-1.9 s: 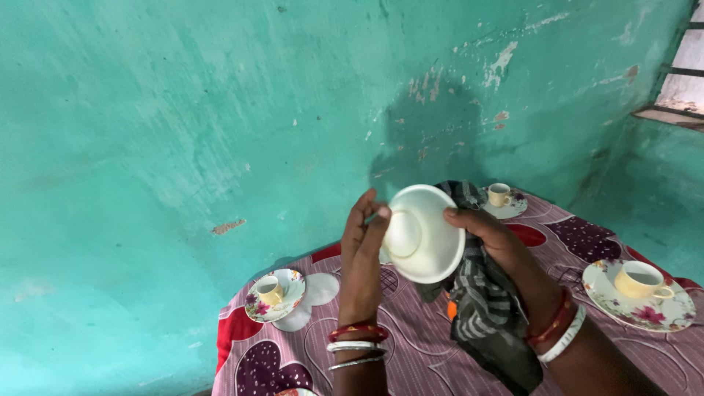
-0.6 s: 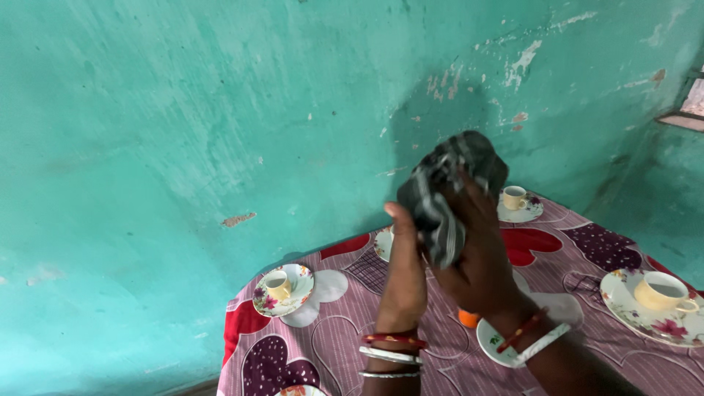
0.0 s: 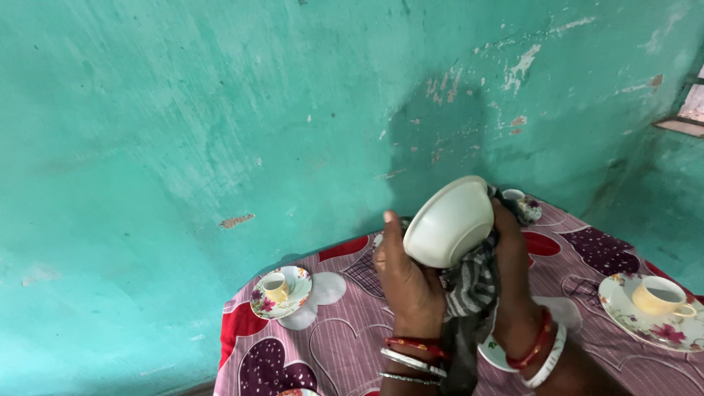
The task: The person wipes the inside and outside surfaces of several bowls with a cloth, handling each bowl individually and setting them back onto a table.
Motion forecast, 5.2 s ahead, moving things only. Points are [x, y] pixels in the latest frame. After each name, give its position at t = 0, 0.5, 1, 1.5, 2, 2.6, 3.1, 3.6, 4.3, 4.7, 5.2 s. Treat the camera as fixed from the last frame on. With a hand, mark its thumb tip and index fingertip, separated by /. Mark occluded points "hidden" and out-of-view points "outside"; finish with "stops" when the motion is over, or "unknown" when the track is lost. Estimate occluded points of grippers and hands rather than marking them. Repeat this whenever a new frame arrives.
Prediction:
white bowl with floral print: [449, 222] [441, 253] [439, 220] [449, 260] [435, 225] [467, 190] [431, 220] [440, 210] [446, 209] [454, 217] [441, 190]
dark checked cloth: [471, 280] [479, 208] [481, 246] [463, 215] [507, 206] [557, 189] [456, 218] [472, 263] [479, 232] [479, 279] [506, 199]
left hand: [382, 220]/[406, 244] [395, 202]/[414, 252] [373, 219]/[413, 199] [409, 200]/[426, 242] [366, 216]/[416, 199] [474, 176]/[431, 150] [407, 180]/[448, 173] [450, 188]/[453, 165] [446, 169]/[460, 149] [451, 192]/[429, 178] [409, 182]/[439, 173]
right hand: [494, 210]/[467, 202] [453, 218]/[447, 218] [506, 196]/[484, 196] [443, 232]/[445, 212] [491, 197]/[479, 193] [521, 181]/[527, 161] [438, 241]/[427, 220] [469, 221]/[459, 226] [457, 262]/[454, 230] [457, 264]/[453, 227] [459, 219]/[474, 188]

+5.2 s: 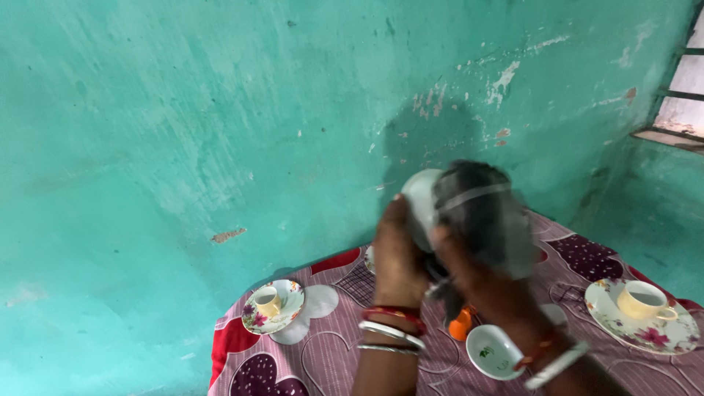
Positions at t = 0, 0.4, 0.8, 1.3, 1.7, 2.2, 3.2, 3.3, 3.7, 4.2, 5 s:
white bowl with floral print: [425, 206] [429, 214] [447, 229] [458, 220] [439, 211] [446, 207] [440, 227] [437, 237] [428, 211] [422, 213] [416, 199]
dark checked cloth: [484, 215] [491, 215] [492, 194] [499, 264] [494, 197] [507, 177] [498, 196] [482, 199] [459, 264] [489, 215] [432, 258]
left hand: [394, 198]/[423, 189] [377, 203]/[422, 190] [419, 202]/[442, 227] [401, 205]/[423, 225] [405, 199]/[432, 198] [408, 188]/[431, 202] [383, 191]/[416, 221] [403, 185]/[421, 223] [346, 192]/[381, 211] [382, 192]/[404, 182] [375, 204]/[408, 193]
right hand: [439, 233]/[454, 204] [461, 217]/[467, 204] [463, 188]/[457, 161] [512, 176]/[492, 180] [455, 197]/[456, 189] [485, 172]/[474, 158] [471, 181]/[458, 190] [450, 194]/[452, 192] [492, 179]/[471, 186] [457, 209]/[446, 206] [413, 295]/[408, 277]

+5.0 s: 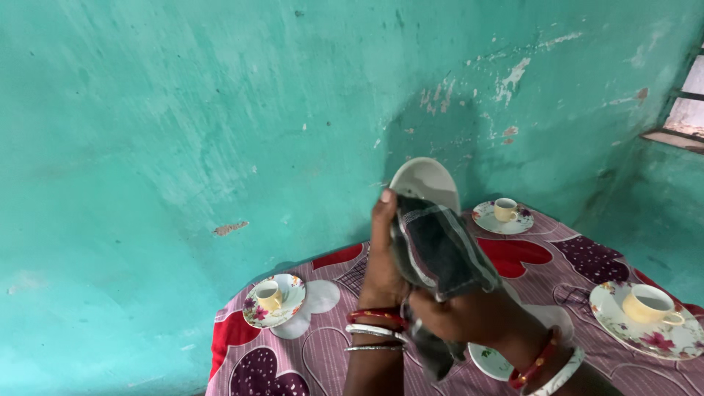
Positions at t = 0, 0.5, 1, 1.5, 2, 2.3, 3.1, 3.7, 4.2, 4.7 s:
white bowl with floral print: [425, 192] [405, 201] [415, 245] [435, 236] [439, 202] [439, 214] [439, 243] [432, 249] [437, 213] [410, 226]
dark checked cloth: [440, 253] [436, 252] [459, 228] [492, 215] [463, 252] [475, 227] [477, 224] [485, 234] [460, 257] [449, 244]
left hand: [382, 196]/[416, 186] [381, 201]/[400, 179] [411, 218]/[424, 190] [437, 256]/[434, 210] [418, 218]/[414, 193] [424, 245]/[430, 206] [428, 235]/[435, 202] [425, 241]/[423, 220] [417, 224]/[424, 207] [385, 218]/[421, 211]
right hand: [419, 290]/[415, 272] [425, 295]/[406, 240] [438, 242]/[430, 213] [471, 226]/[459, 189] [459, 212]/[463, 205] [453, 230]/[452, 217] [451, 230]/[452, 218] [461, 237]/[464, 224] [456, 223]/[458, 212] [423, 266]/[455, 216]

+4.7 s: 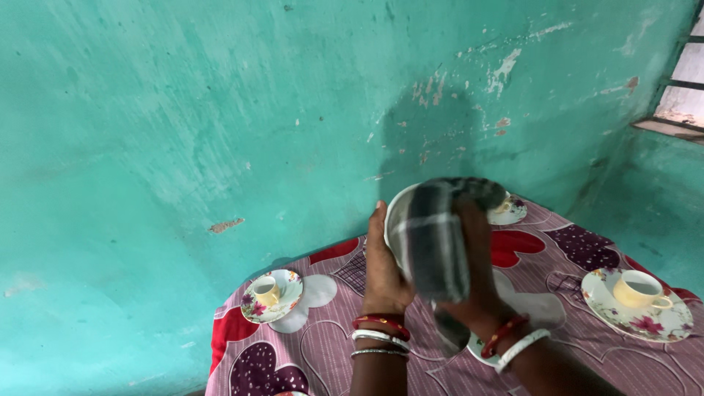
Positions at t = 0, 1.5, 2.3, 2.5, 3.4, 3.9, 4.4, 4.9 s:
white bowl with floral print: [400, 220] [399, 230] [424, 231] [419, 227] [443, 245] [467, 287] [464, 327] [463, 334]
dark checked cloth: [438, 236] [443, 224] [440, 272] [440, 274] [478, 255] [505, 243] [510, 286] [506, 330]
left hand: [375, 213]/[412, 205] [366, 222]/[393, 207] [389, 222]/[413, 228] [377, 227]/[396, 223] [398, 239]/[421, 237] [446, 289]/[460, 290] [450, 342]/[448, 341] [454, 354]/[451, 352]
right hand: [414, 259]/[442, 208] [417, 235]/[419, 212] [455, 199]/[438, 205] [458, 202]/[450, 205] [480, 222]/[469, 221] [500, 259]/[494, 255] [491, 301]/[485, 299] [482, 321]/[490, 322]

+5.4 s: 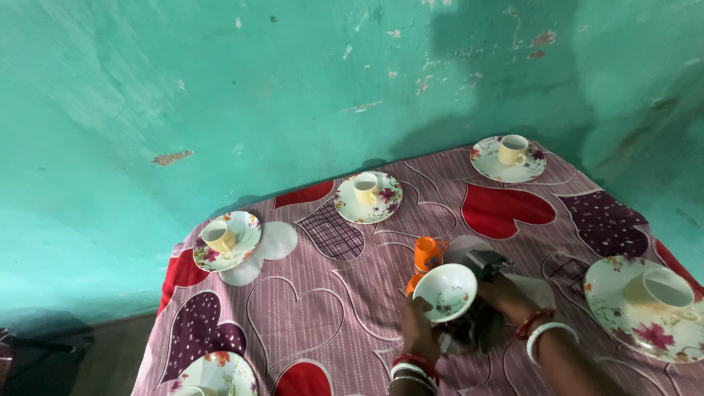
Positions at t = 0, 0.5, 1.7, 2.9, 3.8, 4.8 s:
white bowl with floral print: [444, 293] [411, 297] [365, 271] stops
dark checked cloth: [481, 308] [461, 293] [461, 293] [505, 298] [540, 279] [647, 377]
white bowl with green print: [451, 325] [451, 325] [451, 325] [469, 297] [485, 284] [571, 230]
left hand: [429, 310]/[429, 300] [396, 304]/[399, 285] [357, 281]/[349, 278] [462, 320]/[439, 299] [467, 258]/[475, 260] [552, 194]/[559, 150]
right hand: [465, 281]/[470, 272] [453, 264]/[458, 262] [445, 256]/[444, 248] [494, 308]/[514, 276] [514, 293]/[533, 256] [506, 230]/[529, 185]

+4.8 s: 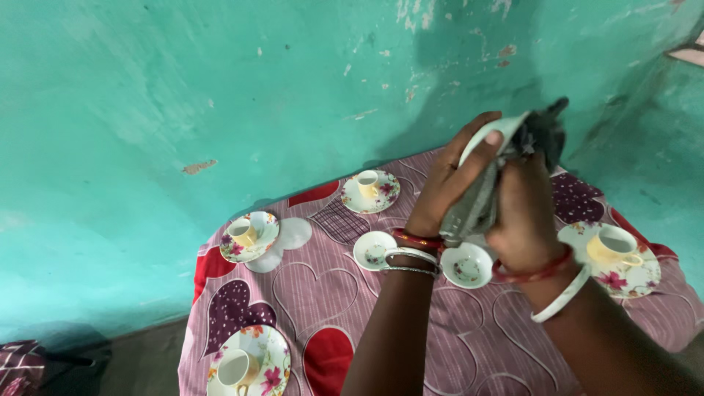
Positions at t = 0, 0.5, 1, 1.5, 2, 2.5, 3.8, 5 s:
dark checked cloth: [506, 165] [516, 131] [500, 184] [518, 131] [498, 136] [541, 133] [561, 204] [465, 131]
white bowl with green print: [491, 137] [485, 122] [495, 125] [488, 118] [471, 130] [509, 114] [502, 123] [443, 125]
left hand: [493, 138]/[500, 118] [481, 105]/[489, 92] [504, 123]/[508, 108] [486, 111]/[497, 93] [458, 97]/[487, 91] [512, 116]/[515, 64] [499, 118]/[511, 81] [425, 85]/[473, 101]
right hand: [472, 173]/[484, 142] [475, 157]/[497, 117] [484, 161]/[482, 135] [475, 162]/[498, 121] [483, 164]/[481, 123] [502, 144]/[517, 107] [522, 163]/[511, 134] [461, 182]/[453, 146]

